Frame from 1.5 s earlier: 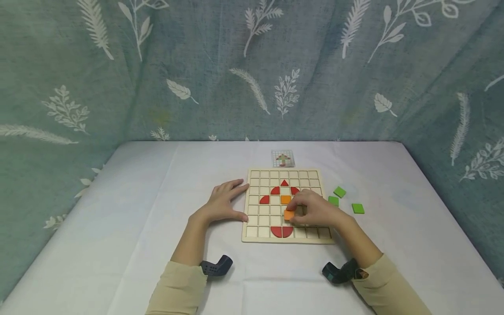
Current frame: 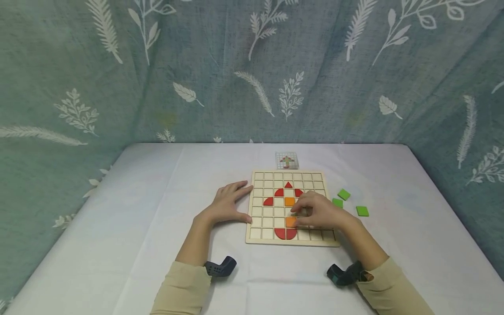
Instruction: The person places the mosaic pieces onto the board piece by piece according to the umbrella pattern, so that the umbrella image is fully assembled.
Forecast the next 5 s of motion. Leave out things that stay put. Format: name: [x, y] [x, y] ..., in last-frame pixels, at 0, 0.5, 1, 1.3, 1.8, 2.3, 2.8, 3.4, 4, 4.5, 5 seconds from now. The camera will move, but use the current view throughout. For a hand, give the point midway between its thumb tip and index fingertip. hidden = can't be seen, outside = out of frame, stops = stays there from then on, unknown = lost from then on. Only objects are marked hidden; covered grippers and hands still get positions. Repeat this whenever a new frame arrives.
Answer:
green square tile: [344, 194] [344, 194] [344, 194] [344, 194] [344, 194] [344, 194] [344, 194] [344, 193] [338, 186] [329, 184] [326, 184]
right hand: [284, 218] [293, 207] [308, 195] [315, 190] [328, 185] [333, 188] [334, 192] [333, 192] [328, 186] [319, 183] [316, 183]

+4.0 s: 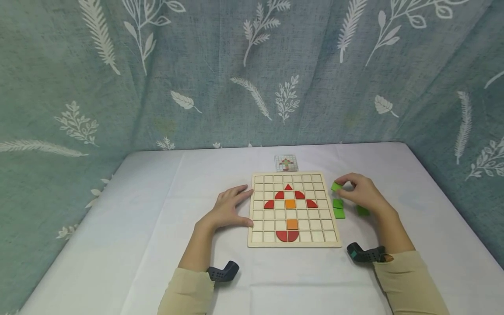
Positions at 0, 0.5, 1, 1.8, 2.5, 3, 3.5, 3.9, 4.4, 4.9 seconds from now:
green square tile: [336, 186] [328, 184] [324, 185] [312, 179] [297, 179] [289, 187] [289, 194] stops
right hand: [327, 187] [318, 184] [315, 184] [302, 179] [287, 180] [280, 187] [278, 193] [279, 194] [279, 194] [287, 192]

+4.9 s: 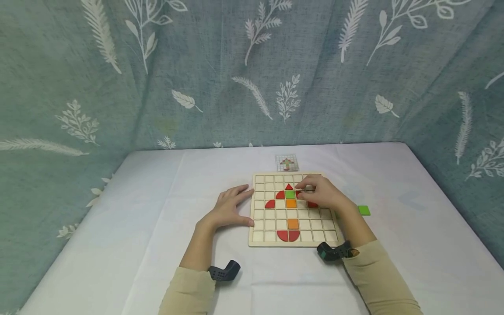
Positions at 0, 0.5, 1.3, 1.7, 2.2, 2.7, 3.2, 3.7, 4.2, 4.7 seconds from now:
green square tile: [364, 210] [364, 210] [364, 210] [364, 210] [364, 210] [362, 209] [356, 205] [342, 200] [330, 193] [318, 191]
right hand: [287, 192] [299, 189] [328, 194] [337, 197] [349, 206] [350, 209] [343, 205] [330, 199] [317, 195] [306, 191]

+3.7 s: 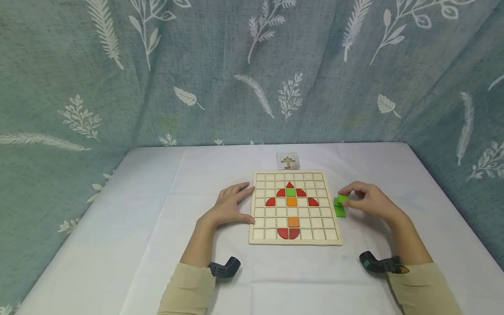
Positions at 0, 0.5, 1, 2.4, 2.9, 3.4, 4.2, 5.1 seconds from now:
green square tile: [343, 199] [331, 192] [320, 189] [282, 198] stops
right hand: [331, 198] [319, 193] [307, 190] [271, 198] [271, 200] [270, 201] [281, 196] [312, 194]

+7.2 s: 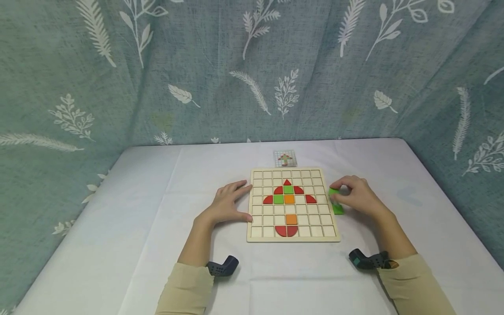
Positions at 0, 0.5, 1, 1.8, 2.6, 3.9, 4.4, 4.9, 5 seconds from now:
green square tile: [333, 192] [323, 189] [311, 188] [300, 198] stops
right hand: [321, 192] [311, 189] [298, 189] [288, 198] [287, 199] [307, 200] [322, 205] [327, 210] [327, 210]

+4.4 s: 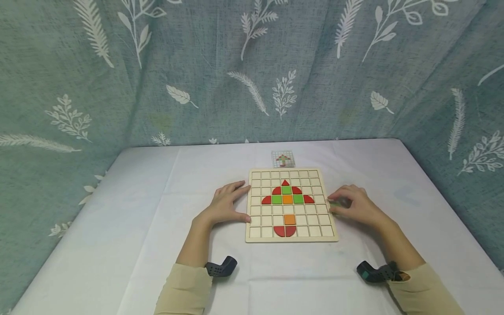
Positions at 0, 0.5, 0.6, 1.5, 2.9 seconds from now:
green square tile: [336, 209] [336, 209] [337, 208] [332, 202] [301, 194]
right hand: [319, 205] [325, 210] [325, 210] [320, 203] [290, 194]

